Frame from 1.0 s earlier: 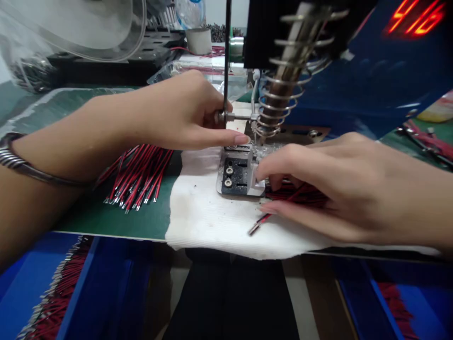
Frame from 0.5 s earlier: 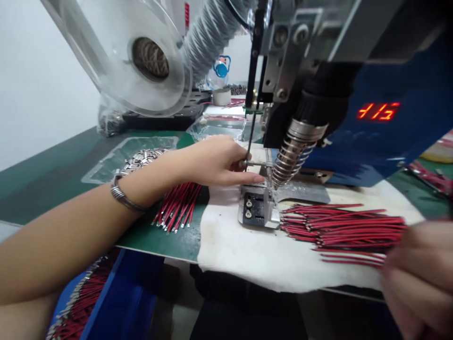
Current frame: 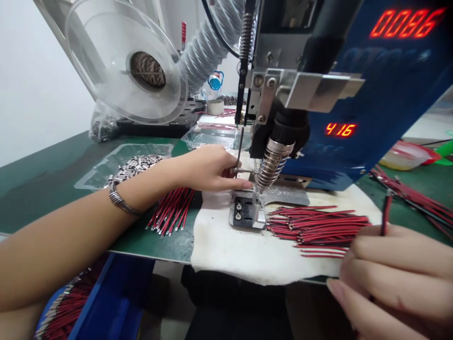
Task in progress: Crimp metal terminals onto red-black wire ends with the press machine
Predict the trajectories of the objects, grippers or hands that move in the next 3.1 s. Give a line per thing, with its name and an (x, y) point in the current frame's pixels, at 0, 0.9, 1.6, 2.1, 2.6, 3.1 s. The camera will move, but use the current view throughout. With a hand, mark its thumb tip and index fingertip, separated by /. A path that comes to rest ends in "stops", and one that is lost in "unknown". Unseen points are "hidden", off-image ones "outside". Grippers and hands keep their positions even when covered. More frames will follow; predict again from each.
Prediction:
red-black wire: (386, 215) (369, 220) (274, 187) (273, 228) (266, 217) (275, 216)
left hand: (251, 188)/(223, 182) (251, 189)/(222, 180) (248, 185)/(224, 180) (234, 175)/(218, 175) (235, 176)/(212, 173) (228, 180)/(214, 172)
right hand: (337, 268)/(370, 318) (322, 274)/(357, 336) (283, 185)/(282, 193) (283, 226)/(286, 224) (280, 219)/(282, 217) (293, 220)/(296, 223)

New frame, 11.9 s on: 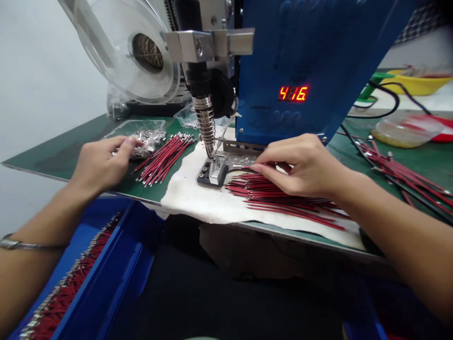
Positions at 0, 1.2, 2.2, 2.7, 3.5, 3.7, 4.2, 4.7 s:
red-black wire: (248, 168) (255, 159) (252, 162) (248, 170) stops
left hand: (134, 141)/(139, 142) (165, 146)/(167, 140) (181, 177)/(182, 177) (183, 177)/(184, 176) stops

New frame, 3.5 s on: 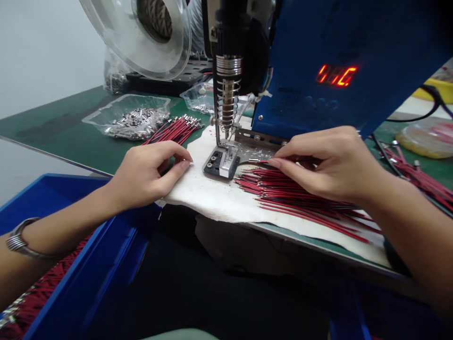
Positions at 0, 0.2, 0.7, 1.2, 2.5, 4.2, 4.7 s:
red-black wire: (264, 161) (265, 163) (264, 162) (264, 162) (263, 169) (260, 187) (265, 172)
right hand: (278, 162)/(273, 169) (279, 163)/(276, 171) (276, 163)/(275, 171) (277, 161)/(274, 171) (274, 169)/(272, 174) (268, 176)/(265, 180) (274, 171)/(274, 179)

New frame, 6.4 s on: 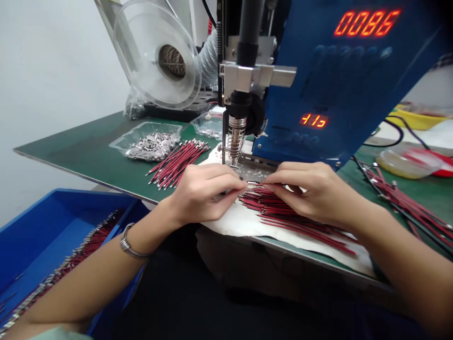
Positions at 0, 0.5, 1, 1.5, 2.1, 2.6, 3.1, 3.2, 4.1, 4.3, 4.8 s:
red-black wire: (262, 184) (267, 185) (264, 187) (264, 184) (262, 185) (261, 187) (259, 188) (259, 188) (255, 188) (252, 183) (249, 171)
small metal terminal: (246, 185) (247, 189) (248, 193) (249, 197) (248, 192) (221, 178) (221, 177) (221, 172) (220, 155) (218, 149) (223, 169)
right hand: (273, 188)/(262, 189) (278, 187)/(270, 191) (277, 190)/(269, 193) (274, 186)/(265, 190) (274, 189)/(266, 191) (273, 191)/(266, 195) (271, 191)/(264, 196) (273, 190)/(264, 195) (257, 185)/(261, 195) (255, 183)/(254, 190) (258, 174)/(255, 179)

